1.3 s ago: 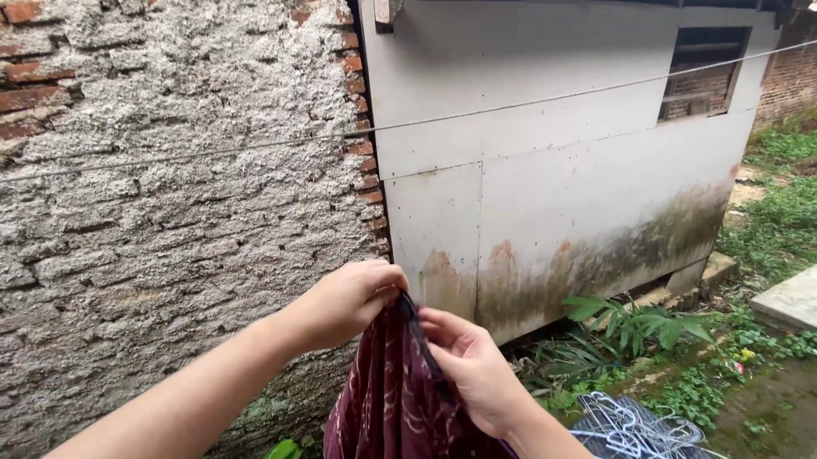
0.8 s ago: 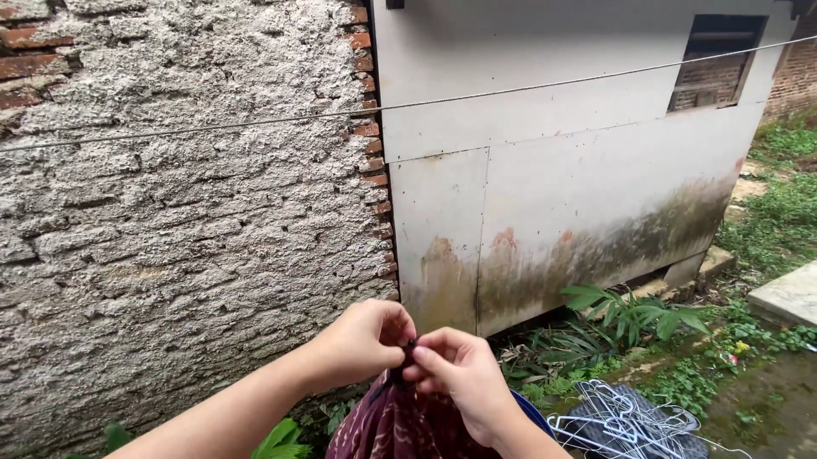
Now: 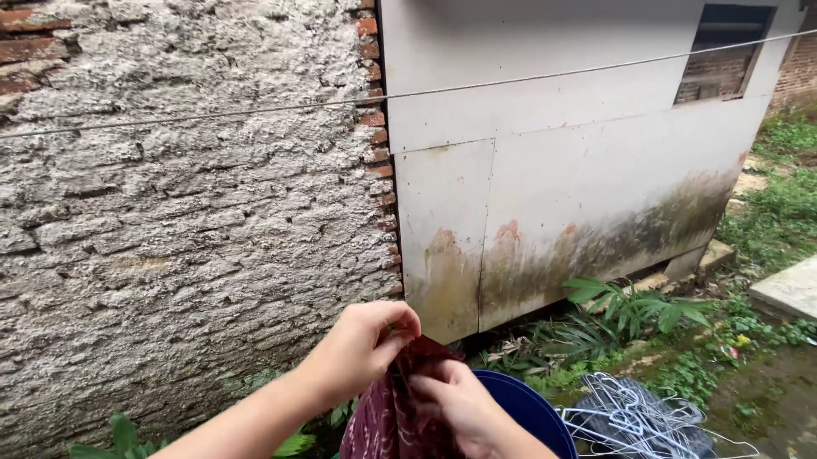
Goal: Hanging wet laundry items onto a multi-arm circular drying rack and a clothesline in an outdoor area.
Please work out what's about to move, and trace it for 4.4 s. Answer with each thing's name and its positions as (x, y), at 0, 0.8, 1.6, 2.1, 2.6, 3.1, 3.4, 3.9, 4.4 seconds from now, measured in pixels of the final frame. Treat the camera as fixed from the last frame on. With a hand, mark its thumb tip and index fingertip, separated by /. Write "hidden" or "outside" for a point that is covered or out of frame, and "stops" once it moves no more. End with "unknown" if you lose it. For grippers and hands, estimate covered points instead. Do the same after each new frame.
maroon patterned garment: (398, 408) (402, 433) (424, 424) (425, 400) (439, 385) (436, 440) (443, 440) (453, 413) (532, 420)
left hand: (405, 338)/(412, 332) (393, 381)/(392, 373) (365, 344)/(376, 345) (414, 322)/(416, 313) (414, 290)/(425, 281) (480, 374)/(464, 359) (500, 355)/(484, 350) (421, 308)/(428, 306) (545, 364)/(561, 359)
right hand: (409, 371)/(404, 367) (418, 366)/(415, 369) (449, 349)/(444, 351) (479, 351)/(462, 335) (491, 343)/(468, 325) (454, 382)/(440, 375) (456, 369)/(442, 361) (524, 443)/(503, 434) (532, 330)/(526, 345)

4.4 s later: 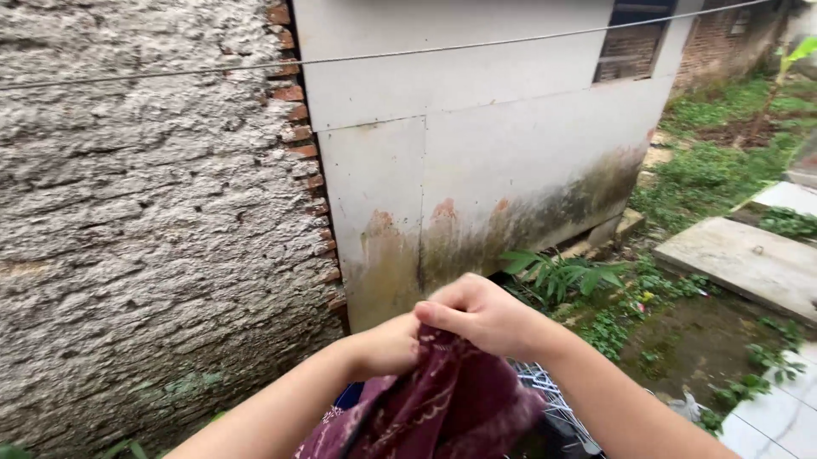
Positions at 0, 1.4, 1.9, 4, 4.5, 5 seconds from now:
maroon patterned garment: (428, 402) (501, 298) (503, 337) (461, 348) (507, 309) (523, 282)
thin wire hanger: hidden hidden hidden (609, 393) (602, 291) (586, 258)
left hand: (447, 342)/(464, 334) (459, 255)/(475, 238) (512, 306)/(522, 291) (510, 359)/(517, 341) (488, 276)/(500, 249) (491, 256)/(507, 220)
right hand: (420, 311)/(419, 326) (564, 290)/(560, 289) (554, 346)/(552, 347) (632, 393)/(642, 415) (653, 291)/(653, 313) (597, 244)/(597, 273)

